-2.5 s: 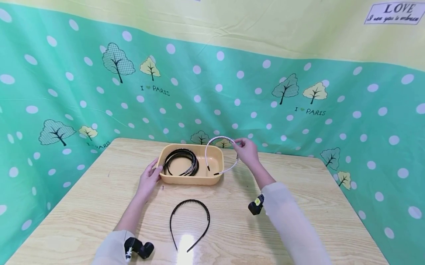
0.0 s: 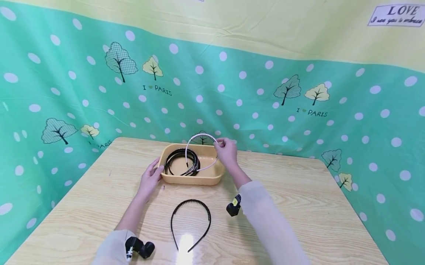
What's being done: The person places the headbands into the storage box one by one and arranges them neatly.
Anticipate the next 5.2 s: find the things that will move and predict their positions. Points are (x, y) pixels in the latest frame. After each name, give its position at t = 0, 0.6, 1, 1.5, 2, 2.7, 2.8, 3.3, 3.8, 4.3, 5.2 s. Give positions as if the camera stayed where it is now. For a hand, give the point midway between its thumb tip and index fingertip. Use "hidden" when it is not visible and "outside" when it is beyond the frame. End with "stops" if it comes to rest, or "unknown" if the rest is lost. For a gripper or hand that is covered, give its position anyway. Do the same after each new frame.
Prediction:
white toothed headband: (202, 152) (198, 152) (196, 153) (192, 156) (186, 158) (182, 159) (182, 159) stops
right hand: (213, 142) (209, 143) (206, 144) (200, 146) (195, 148) (190, 148) (190, 149) (190, 152) (189, 156) stops

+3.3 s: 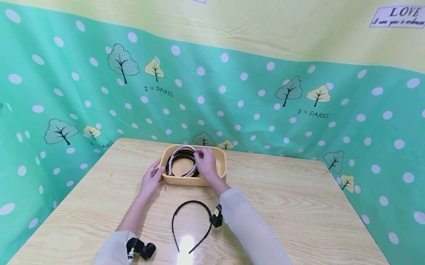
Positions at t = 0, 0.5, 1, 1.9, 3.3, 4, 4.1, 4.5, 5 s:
right hand: (192, 153) (190, 157) (191, 158) (192, 158) (193, 156) (193, 161) (193, 162) (196, 166) (198, 170)

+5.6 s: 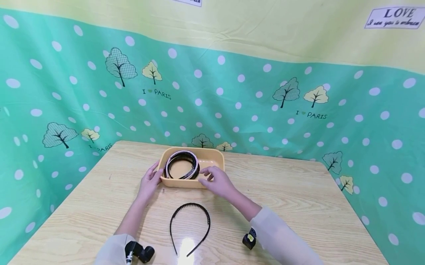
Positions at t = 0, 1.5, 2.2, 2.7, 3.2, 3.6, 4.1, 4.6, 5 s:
black toothed headband: (190, 226) (190, 226) (190, 226) (191, 226) (192, 227) (193, 227) (194, 226) (196, 221) (196, 219)
right hand: (197, 178) (194, 208) (195, 210) (196, 209) (197, 209) (197, 209) (199, 207) (201, 202) (201, 200)

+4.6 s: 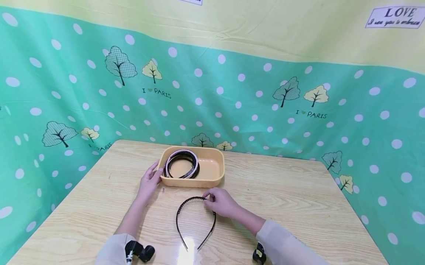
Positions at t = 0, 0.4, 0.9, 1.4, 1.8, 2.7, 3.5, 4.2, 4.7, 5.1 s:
black toothed headband: (196, 221) (196, 218) (197, 213) (199, 205) (199, 203) (198, 197) (197, 193) (197, 184) (199, 178) (201, 171)
right hand: (201, 202) (201, 199) (203, 194) (205, 188) (204, 186) (204, 180) (203, 176) (204, 167) (206, 163) (209, 158)

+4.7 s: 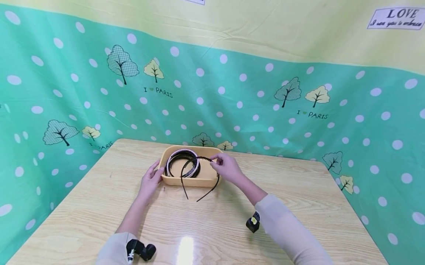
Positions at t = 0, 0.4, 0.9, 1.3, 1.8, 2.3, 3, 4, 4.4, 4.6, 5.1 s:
black toothed headband: (200, 177) (202, 171) (204, 164) (206, 159) (208, 156) (208, 155) (205, 155) (196, 157) (192, 158) (190, 159) (186, 160)
right hand: (207, 163) (210, 157) (213, 152) (217, 149) (218, 147) (219, 147) (217, 147) (205, 148) (201, 148) (199, 149) (195, 151)

